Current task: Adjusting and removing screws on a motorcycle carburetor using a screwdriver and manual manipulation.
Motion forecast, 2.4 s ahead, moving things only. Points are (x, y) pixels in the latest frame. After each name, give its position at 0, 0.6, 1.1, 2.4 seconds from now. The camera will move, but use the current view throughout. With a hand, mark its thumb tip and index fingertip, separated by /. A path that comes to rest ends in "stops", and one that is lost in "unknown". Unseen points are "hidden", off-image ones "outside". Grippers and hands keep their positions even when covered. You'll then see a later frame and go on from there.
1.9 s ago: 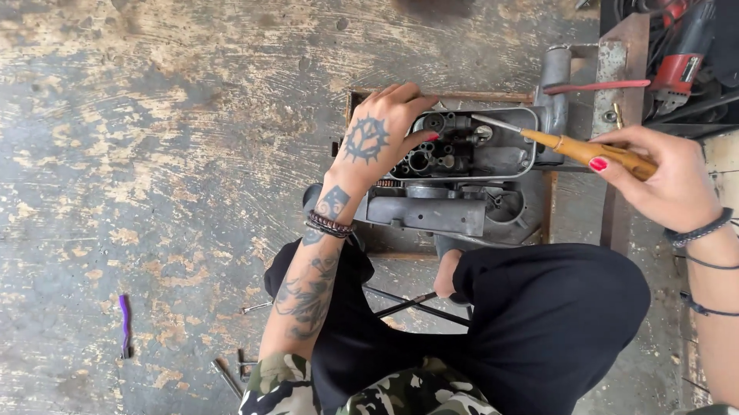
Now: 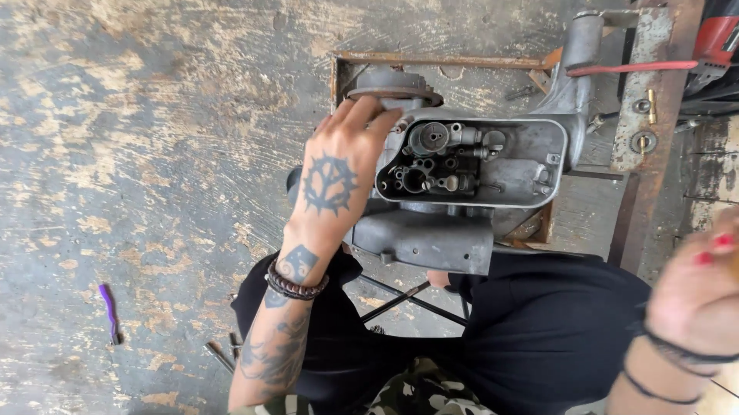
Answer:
yellow-handled screwdriver: hidden (648, 208) (659, 203) (503, 195)
left hand: (368, 136)/(401, 114) (373, 154)/(420, 129) (384, 156)/(408, 132) (462, 286)/(453, 203)

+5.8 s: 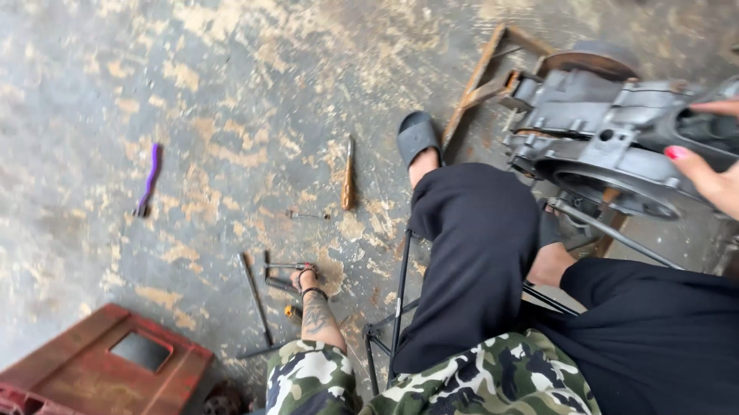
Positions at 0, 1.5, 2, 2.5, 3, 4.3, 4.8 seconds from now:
metal T-handle socket wrench: (281, 266) outside outside outside outside outside outside
left hand: (304, 256)/(293, 268) outside outside outside outside outside outside

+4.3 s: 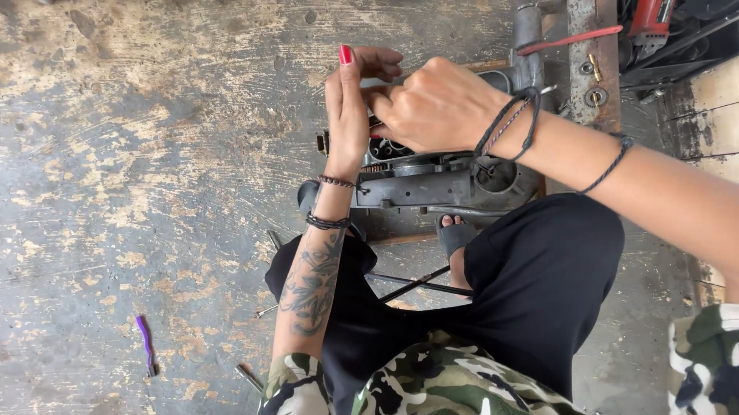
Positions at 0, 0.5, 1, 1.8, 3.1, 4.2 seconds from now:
metal T-handle socket wrench: (372, 106) (363, 127) (379, 119) (411, 100) (410, 79) (408, 95)
left hand: (347, 54)/(397, 59) (334, 60)/(402, 56) (378, 41)/(458, 52) (371, 56)/(428, 38) (360, 74)/(402, 16) (392, 74)/(388, 61)
right hand: (372, 129)/(401, 107) (377, 122)/(395, 123) (377, 104)/(399, 104) (431, 84)/(407, 73) (394, 86)/(401, 87) (401, 109)/(412, 98)

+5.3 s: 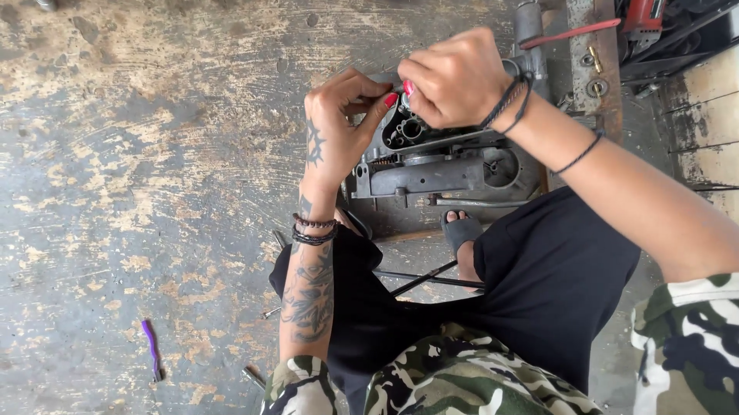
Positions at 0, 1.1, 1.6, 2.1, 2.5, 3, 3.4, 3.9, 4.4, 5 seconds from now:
metal T-handle socket wrench: (398, 89) (424, 72) (423, 103) (384, 93) (389, 88) (420, 81) (414, 89) (430, 68) (427, 69) (425, 82)
left hand: (395, 95)/(392, 98) (411, 105)/(398, 68) (398, 74)/(408, 53) (378, 78)/(395, 48) (378, 95)/(395, 69) (412, 109)/(410, 103) (417, 122)/(402, 93) (415, 129)/(394, 66) (401, 62)/(446, 27) (441, 111)/(451, 34)
right hand: (402, 86)/(422, 86) (412, 73)/(413, 70) (393, 94)/(414, 106) (408, 79)/(416, 62) (398, 65)/(416, 58) (392, 25)/(378, 41) (388, 19)/(387, 19) (406, 84)/(436, 76) (404, 88)/(432, 76) (409, 105)/(443, 113)

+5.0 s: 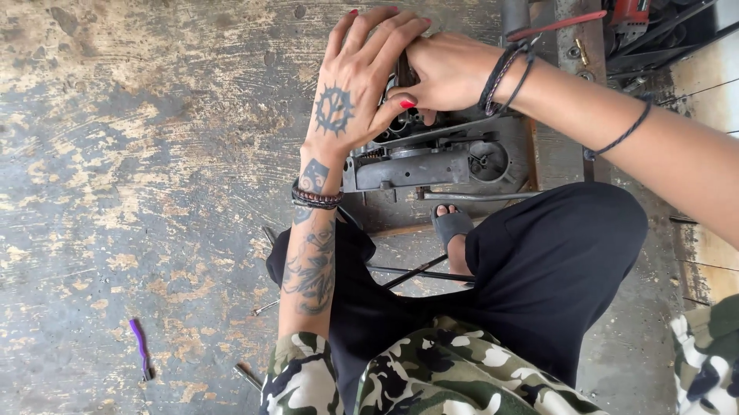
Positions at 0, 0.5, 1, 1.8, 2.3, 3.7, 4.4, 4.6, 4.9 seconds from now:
metal T-handle socket wrench: (404, 71) (403, 74) (405, 61) (408, 62) (404, 47) (382, 80) (419, 63) (405, 72) (402, 89)
left hand: (416, 101)/(428, 21) (369, 49)/(394, 4) (392, 105)/(394, 109) (399, 94)/(399, 105) (411, 90)/(406, 106) (380, 96)/(375, 58) (401, 111)/(393, 37) (394, 113)/(392, 23) (389, 87)/(384, 80)
right hand: (390, 96)/(425, 104) (389, 106)/(412, 67) (385, 90)/(423, 69) (390, 91)/(413, 40) (406, 73)/(410, 45) (366, 99)/(387, 53) (414, 33)/(426, 14) (411, 34)/(398, 53) (377, 43)/(359, 72)

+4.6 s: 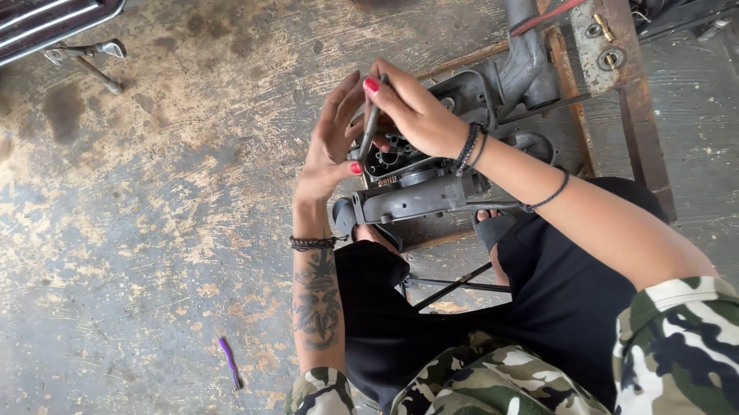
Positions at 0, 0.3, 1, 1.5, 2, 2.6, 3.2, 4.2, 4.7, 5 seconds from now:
metal T-handle socket wrench: (372, 121) (379, 132) (376, 134) (371, 120) (374, 122) (370, 130) (370, 131) (367, 124) (376, 135) (381, 136)
left hand: (362, 165)/(355, 76) (363, 135)/(362, 125) (364, 128)/(354, 105) (359, 151)/(356, 129) (380, 176)/(367, 129) (370, 171)/(355, 76) (347, 114)/(345, 108) (364, 166)/(359, 153) (395, 173)/(340, 80) (405, 165)/(333, 81)
right hand: (368, 88)/(364, 103) (342, 101)/(338, 123) (382, 168)/(360, 125) (375, 90)/(376, 75) (376, 93)/(369, 84) (368, 135)/(381, 92) (380, 152)/(367, 120) (357, 84)/(372, 70) (343, 96)/(351, 91) (341, 102)/(343, 87)

